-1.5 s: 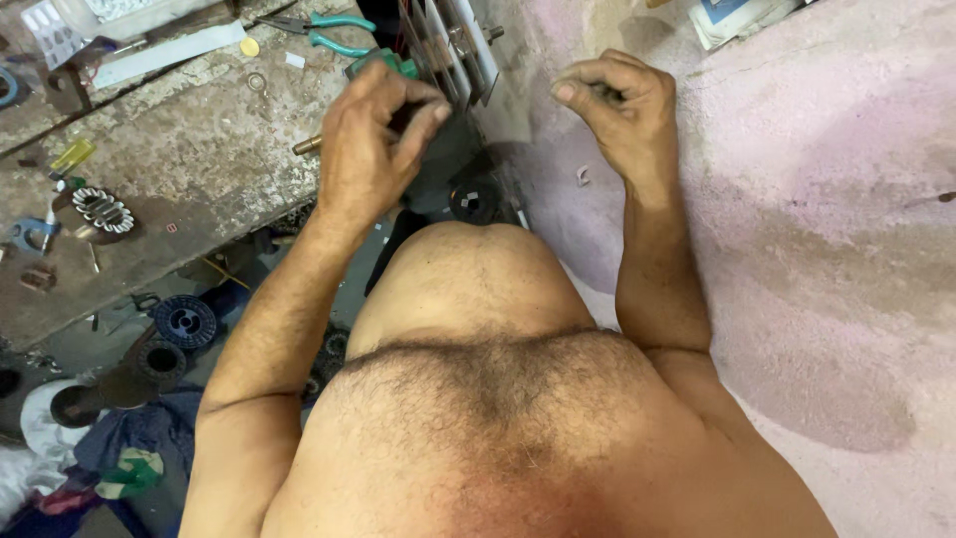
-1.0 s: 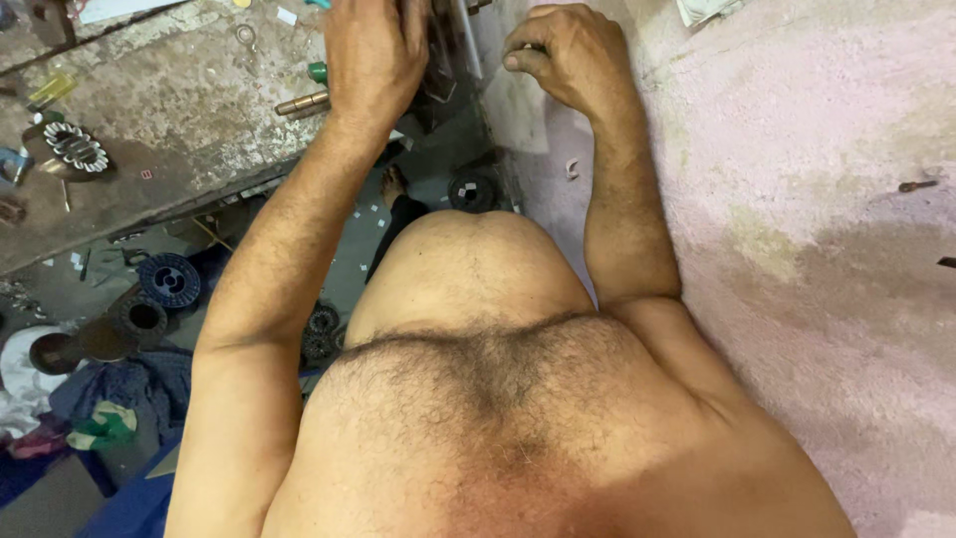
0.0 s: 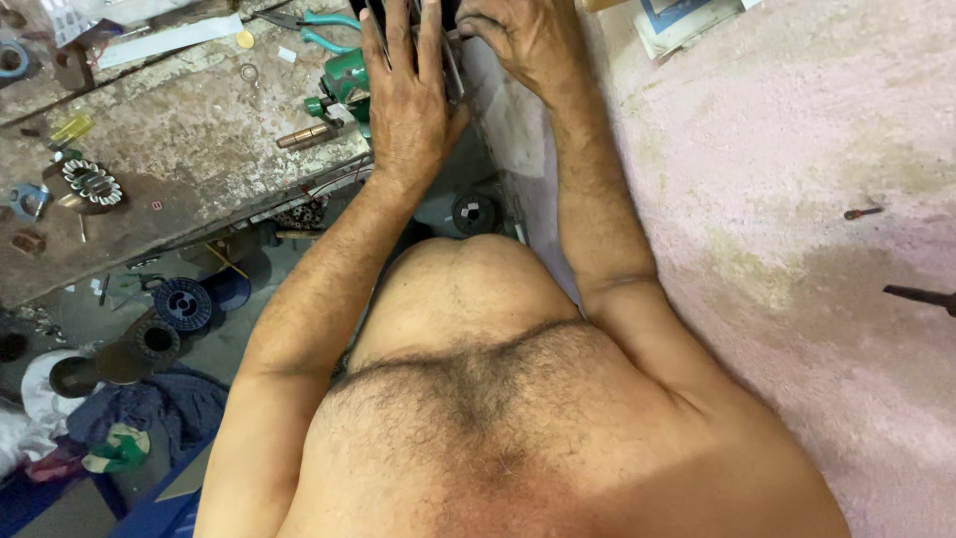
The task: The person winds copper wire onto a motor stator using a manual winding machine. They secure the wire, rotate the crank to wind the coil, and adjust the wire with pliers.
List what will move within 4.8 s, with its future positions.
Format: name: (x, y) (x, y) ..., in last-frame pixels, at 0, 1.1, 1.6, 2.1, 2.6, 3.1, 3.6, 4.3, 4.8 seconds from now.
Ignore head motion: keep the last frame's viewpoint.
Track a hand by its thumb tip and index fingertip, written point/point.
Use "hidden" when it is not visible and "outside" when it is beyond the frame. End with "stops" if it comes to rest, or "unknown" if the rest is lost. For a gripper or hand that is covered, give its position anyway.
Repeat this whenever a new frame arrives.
green crank with brass handle: (324, 127) (324, 127) (324, 127) (324, 127) (312, 116) (329, 134) (306, 121) (315, 109) (291, 95)
coil former with white plates: (448, 45) (408, 26) (409, 36) (393, 24) (425, 51) (424, 51) (418, 52) (430, 65) (416, 49)
white wire guide tube: (495, 231) (495, 231) (495, 231) (495, 231) (495, 231) (513, 239) stops
thin copper wire: hidden hidden hidden hidden hidden (475, 167) (477, 154) (474, 152) (467, 130)
left hand: (466, 102)/(428, 0) (433, 94)/(452, 65) (427, 127)/(438, 102) (398, 113)/(416, 85) (302, 135)/(300, 98) (331, 172)/(326, 156) (288, 153)/(277, 131) (320, 120)/(304, 120) (258, 111)/(244, 90)
right hand: (462, 28)/(467, 15) (443, 10)/(444, 7) (431, 14)/(440, 9) (436, 85)/(434, 62) (485, 169)/(493, 158) (511, 231)/(519, 230) (519, 249)/(527, 249) (511, 245)/(520, 243) (508, 245)/(516, 242)

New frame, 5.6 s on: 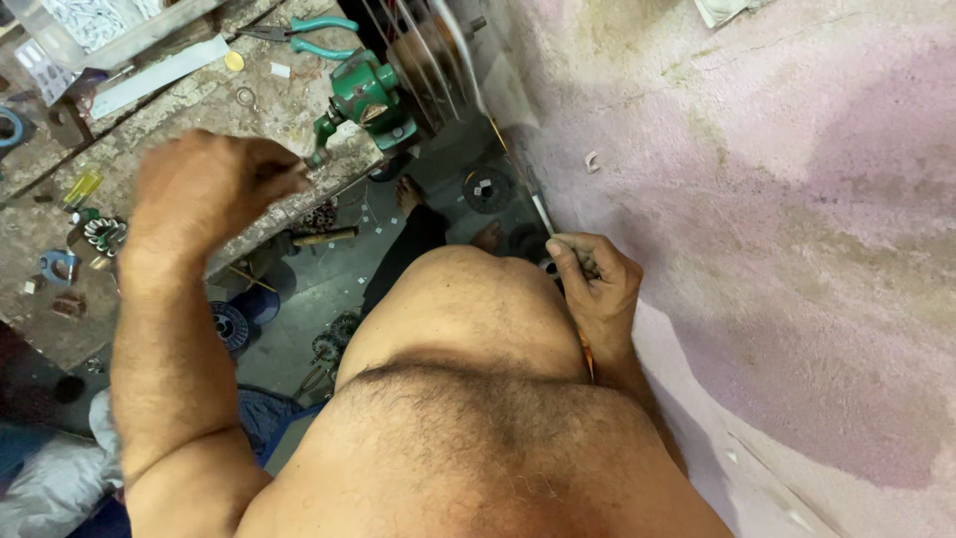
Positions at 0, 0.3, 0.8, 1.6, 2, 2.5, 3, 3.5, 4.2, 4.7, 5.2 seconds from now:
green crank with brass handle: (320, 145) (300, 95) (323, 149) (314, 138) (324, 131) (294, 91) (316, 136) (340, 161) (336, 159) (342, 155) (321, 128)
left hand: (295, 192)/(280, 166) (275, 80)/(256, 61) (305, 201)/(295, 174) (289, 181)/(275, 154) (324, 140)/(316, 142) (261, 79)/(240, 61) (286, 181)/(272, 155) (338, 210)/(331, 201) (333, 217)/(319, 203) (339, 187)/(323, 183) (323, 125)/(295, 128)

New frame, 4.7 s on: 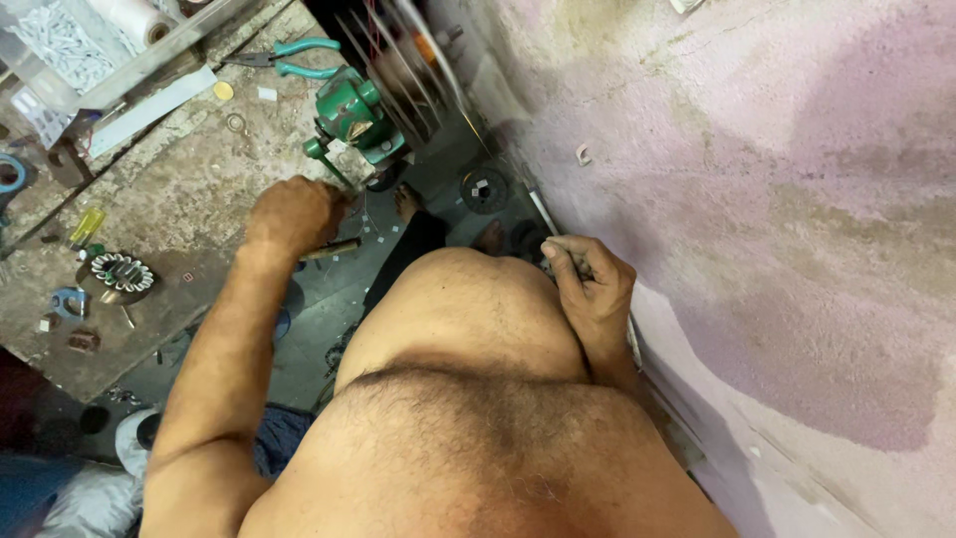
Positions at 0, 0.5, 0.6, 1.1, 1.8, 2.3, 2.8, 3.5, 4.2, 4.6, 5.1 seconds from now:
green crank with brass handle: (333, 170) (310, 145) (331, 168) (311, 145) (332, 169) (314, 145) (295, 121) (315, 150) (332, 177) (314, 141) (291, 117)
left hand: (332, 202)/(317, 199) (312, 142)/(284, 148) (341, 198)/(317, 201) (303, 142)/(283, 146) (341, 205)/(317, 204) (312, 151)/(293, 156) (281, 113)/(273, 105) (323, 171)/(312, 170) (332, 227)/(322, 219) (296, 140)/(282, 138) (274, 110)/(261, 94)

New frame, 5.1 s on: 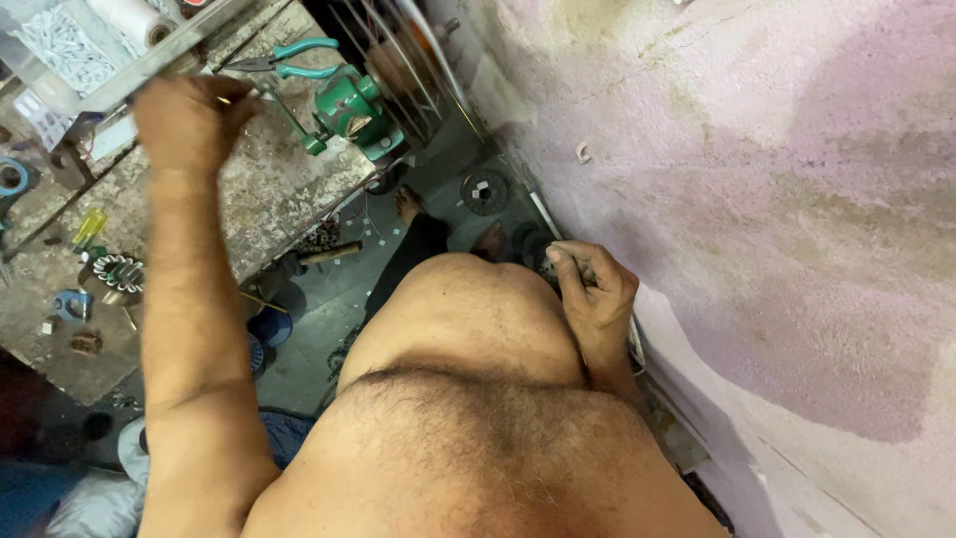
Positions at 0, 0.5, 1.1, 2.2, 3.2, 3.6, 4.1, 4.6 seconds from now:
green crank with brass handle: (290, 117) (279, 118) (279, 114) (279, 123) (326, 176) (315, 147) (304, 128) (290, 112)
white wire guide tube: (544, 217) (546, 216) (546, 215) (545, 215) (552, 221) (556, 227) (558, 231) (561, 236)
thin copper wire: (478, 134) (482, 131) (481, 129) (477, 133) (491, 137) (495, 147) (499, 153) (497, 160)
left hand: (273, 110)/(260, 94) (238, 122)/(216, 99) (243, 117)/(222, 94) (242, 145)/(229, 121) (313, 225)/(304, 220) (314, 160)/(301, 167) (293, 127)/(293, 114) (273, 108)/(259, 93)
right hand: (555, 249)/(562, 244) (560, 248)/(567, 242) (556, 247)/(563, 241) (551, 249)/(558, 243) (565, 250)/(572, 244) (564, 253)/(569, 247) (566, 259)/(573, 253) (567, 265)/(574, 259)

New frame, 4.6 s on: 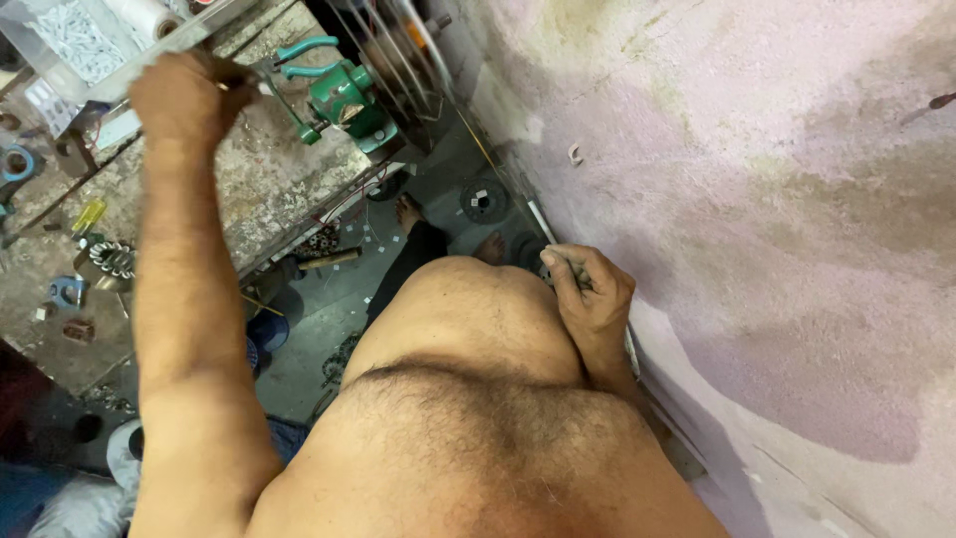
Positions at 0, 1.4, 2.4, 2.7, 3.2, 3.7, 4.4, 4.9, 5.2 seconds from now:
green crank with brass handle: (285, 103) (324, 166) (312, 132) (307, 150) (329, 165) (327, 150) (328, 161) (323, 150) (276, 111)
white wire guide tube: (542, 223) (540, 221) (515, 247) (519, 247) (521, 244) stops
thin copper wire: (481, 146) (481, 146) (478, 182) (487, 184) (487, 181) (488, 183) (488, 169) (487, 161) (494, 157)
left hand: (269, 98)/(256, 84) (316, 213)/(307, 209) (290, 120)/(287, 121) (292, 197)/(286, 179) (328, 211)/(318, 203) (320, 171)/(312, 174) (333, 211)/(329, 200) (315, 169)/(306, 169) (245, 123)/(231, 100)

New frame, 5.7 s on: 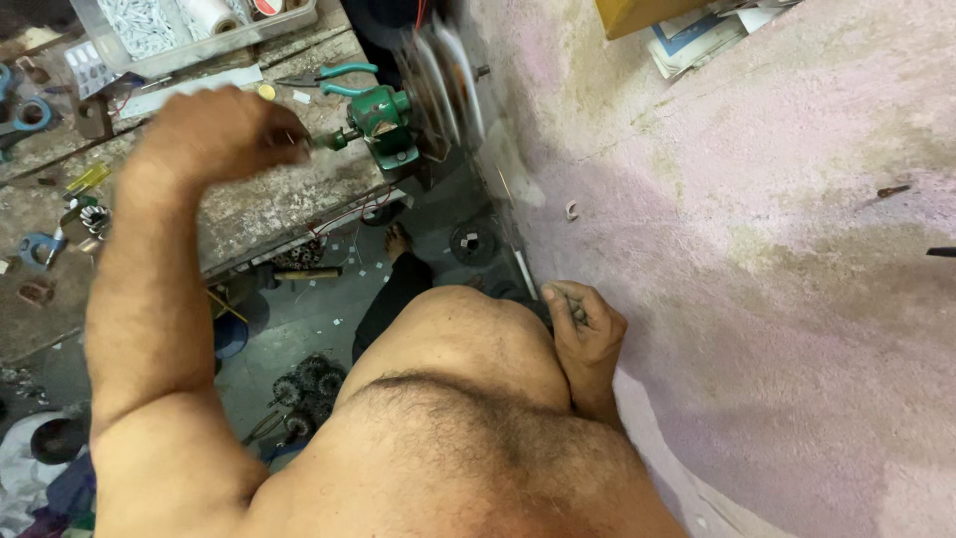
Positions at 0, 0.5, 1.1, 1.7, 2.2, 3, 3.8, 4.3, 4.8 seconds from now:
green crank with brass handle: (330, 142) (341, 163) (336, 154) (331, 146) (342, 168) (319, 108) (348, 171) (348, 167) (337, 139)
coil former with white plates: (442, 85) (441, 87) (444, 85) (442, 86) (440, 88) (442, 86) (442, 88) (441, 94) (454, 122)
left hand: (299, 168)/(293, 151) (328, 207)/(325, 194) (318, 198)/(312, 184) (301, 179)/(297, 162) (328, 214)/(320, 198) (301, 99)/(290, 76) (340, 215)/(332, 205) (349, 186)/(327, 183) (335, 157)/(314, 151)
right hand: (549, 287)/(554, 283) (545, 290)/(552, 284) (544, 290)/(551, 285) (545, 289)/(553, 284) (548, 290)/(555, 284) (551, 287)/(558, 283) (546, 288)/(554, 283) (546, 293)/(552, 289) (551, 308)/(556, 306)

